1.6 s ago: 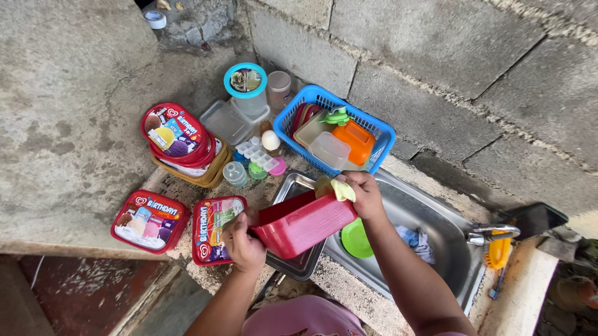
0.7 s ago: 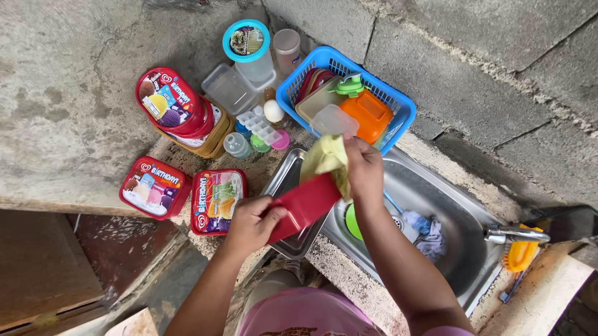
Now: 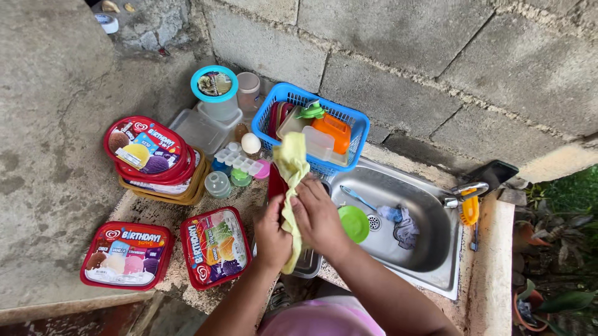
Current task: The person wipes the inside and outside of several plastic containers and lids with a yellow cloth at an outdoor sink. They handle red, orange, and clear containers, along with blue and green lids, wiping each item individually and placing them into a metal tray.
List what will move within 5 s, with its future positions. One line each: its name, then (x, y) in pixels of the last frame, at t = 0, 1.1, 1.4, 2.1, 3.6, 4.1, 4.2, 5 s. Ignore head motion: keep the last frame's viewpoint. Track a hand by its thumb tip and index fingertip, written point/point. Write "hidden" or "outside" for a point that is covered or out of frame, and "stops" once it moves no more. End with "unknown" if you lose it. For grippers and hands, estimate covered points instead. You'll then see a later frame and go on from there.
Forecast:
red plastic tub: (278, 191) (269, 189) (294, 228) (267, 206) (286, 197) (274, 211) (276, 198) (282, 188)
yellow cloth: (292, 182) (305, 193) (310, 199) (278, 182) (306, 237) (271, 186) (266, 196) (275, 210)
left hand: (295, 208)/(293, 199) (293, 218)/(303, 224) (286, 219)/(304, 214) (250, 175)/(275, 172) (256, 212)/(255, 190) (241, 206)/(246, 191) (243, 207)/(247, 191) (246, 178)/(250, 172)
right hand: (299, 200)/(299, 187) (289, 212)/(290, 214) (289, 186)/(285, 178) (275, 213)/(271, 190) (284, 262)/(286, 246) (290, 198)/(285, 184) (286, 210)/(275, 187) (273, 243)/(272, 222)

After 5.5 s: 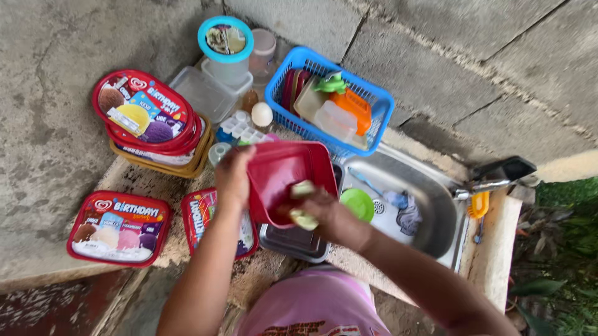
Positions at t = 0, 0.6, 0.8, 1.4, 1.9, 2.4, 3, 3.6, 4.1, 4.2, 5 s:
red plastic tub: (290, 181) (288, 181) (295, 199) (293, 185) (291, 184) (302, 190) (311, 208) (276, 183) (287, 205) (275, 202) (120, 218)
yellow cloth: (303, 205) (301, 210) (300, 209) (296, 205) (311, 197) (329, 188) (320, 163) (333, 207) (316, 176) (297, 202) (201, 222)
left hand: (250, 150)/(255, 149) (264, 186)/(293, 184) (276, 199)/(299, 190) (269, 188)/(296, 183) (266, 186)/(288, 183) (293, 186)/(289, 161) (299, 199)/(312, 180) (235, 182)/(269, 159) (268, 203)/(285, 185) (255, 209)/(268, 176) (90, 267)/(83, 249)
right hand: (308, 236)/(285, 219) (300, 228)/(293, 228) (301, 192)/(290, 181) (293, 207)/(280, 196) (302, 216)/(296, 200) (324, 205)/(320, 190) (307, 199)/(300, 187) (346, 187)/(338, 189) (289, 221)/(280, 200) (278, 239)/(268, 222) (174, 203)/(183, 194)

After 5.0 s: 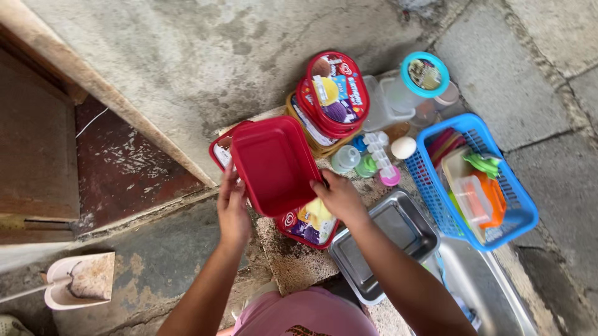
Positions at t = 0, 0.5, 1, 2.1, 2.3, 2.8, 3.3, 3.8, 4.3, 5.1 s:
red plastic tub: (275, 165) (243, 139) (257, 146) stops
yellow cloth: (318, 211) (291, 171) (389, 233) (388, 259) (388, 259) (377, 253) (400, 236) (403, 234) (439, 242) (457, 224)
red ice cream lid with printed label: (306, 223) (306, 223) (306, 223) (316, 199) (321, 195) (320, 197) (395, 232) (413, 243) (389, 247) (380, 250)
left hand: (238, 185)/(234, 166) (242, 166)/(219, 154) (295, 222)/(299, 207) (334, 232)/(335, 224) (343, 223)/(344, 215) (293, 181)/(291, 192) (375, 238)/(376, 224) (388, 255)/(396, 247) (389, 262)/(400, 246) (391, 233)/(392, 238)
right hand: (312, 183)/(319, 179) (281, 145)/(290, 143) (407, 228)/(405, 221) (344, 232)/(346, 216) (335, 242)/(345, 222) (372, 266)/(383, 248) (382, 258)/(398, 248) (388, 240)/(383, 225) (438, 226)/(433, 228) (417, 230)/(415, 222)

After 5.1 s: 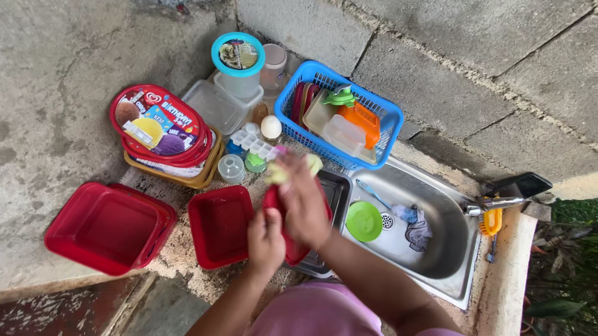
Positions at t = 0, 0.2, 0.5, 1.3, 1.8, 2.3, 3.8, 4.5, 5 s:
yellow cloth: (294, 170) (277, 204) (280, 194) (308, 198) (342, 211) (338, 229) (315, 188) (291, 199) (289, 203)
red ice cream lid with printed label: (292, 219) (276, 200) (291, 193) (293, 222) (297, 191) (284, 205) (290, 211) (306, 212) (325, 203)
left hand: (273, 208)/(282, 208) (239, 206)/(258, 211) (248, 205)/(261, 189) (283, 219)/(282, 223) (250, 187)/(248, 178) (258, 216)/(265, 200) (272, 231)/(276, 211) (289, 233)/(291, 225) (296, 215)/(293, 216)
right hand: (284, 192)/(278, 186) (282, 209)/(277, 193) (285, 214)/(277, 190) (315, 159)/(299, 166) (331, 212)/(341, 206) (346, 209)/(350, 209) (314, 200)/(310, 180) (271, 225)/(260, 216) (295, 204)/(305, 204)

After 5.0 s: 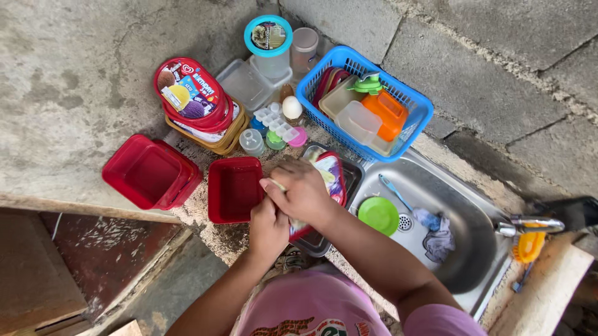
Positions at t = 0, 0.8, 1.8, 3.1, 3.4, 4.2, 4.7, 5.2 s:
yellow cloth: (278, 186) (307, 190) (267, 170) (294, 164) (294, 164) (294, 164) (294, 164) (311, 184)
red ice cream lid with printed label: (316, 191) (290, 205) (260, 170) (139, 181) (142, 173) (134, 169) (134, 178) (134, 178)
red plastic tub: (235, 189) (235, 189) (235, 189) (235, 189) (235, 189) (235, 189) (235, 189) (224, 197)
left hand: (284, 198)/(283, 199) (288, 222)/(278, 225) (234, 175)/(247, 180) (89, 198)/(74, 197) (96, 193)/(81, 189) (108, 158)/(73, 151) (131, 184)/(115, 174) (203, 207)/(197, 206)
right hand: (275, 186)/(287, 188) (304, 146)/(299, 148) (244, 185)/(244, 159) (145, 162)/(145, 152) (150, 158)/(149, 152) (115, 159)/(105, 129) (174, 178)/(173, 170) (317, 193)/(316, 179)

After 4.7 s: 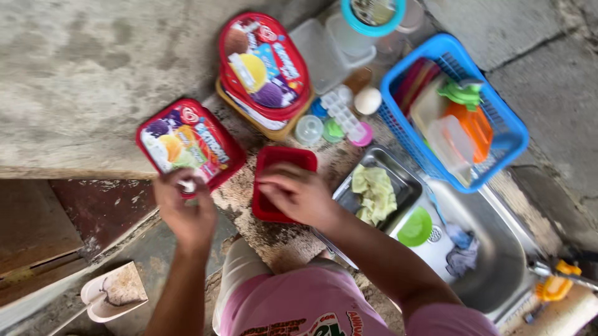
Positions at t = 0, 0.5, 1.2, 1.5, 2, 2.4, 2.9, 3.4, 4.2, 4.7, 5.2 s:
yellow cloth: (374, 192) (380, 206) (378, 237) (383, 225) (403, 236) (451, 249) (399, 267) (402, 232) (413, 280) (438, 270) (393, 260)
red plastic tub: (283, 182) (287, 199) (376, 223) (386, 219) (399, 212) (410, 233) (389, 254) (370, 231) (390, 251) (388, 249) (414, 224)
left hand: (208, 181)/(195, 167) (267, 208)/(258, 204) (368, 235)/(354, 204) (373, 225)/(359, 194) (392, 200)/(376, 182) (430, 303)/(428, 221) (379, 250)/(389, 201) (358, 226)/(379, 212) (391, 268)/(378, 192) (361, 217)/(358, 180) (358, 231)/(357, 240)
right hand: (267, 192)/(266, 181) (385, 220)/(389, 206) (366, 250)/(363, 235) (370, 244)/(363, 226) (376, 283)/(383, 267) (441, 248)/(434, 244) (400, 323)/(374, 294) (376, 282)/(382, 247) (409, 267)/(391, 249) (426, 294)/(425, 278) (408, 279)/(410, 251)

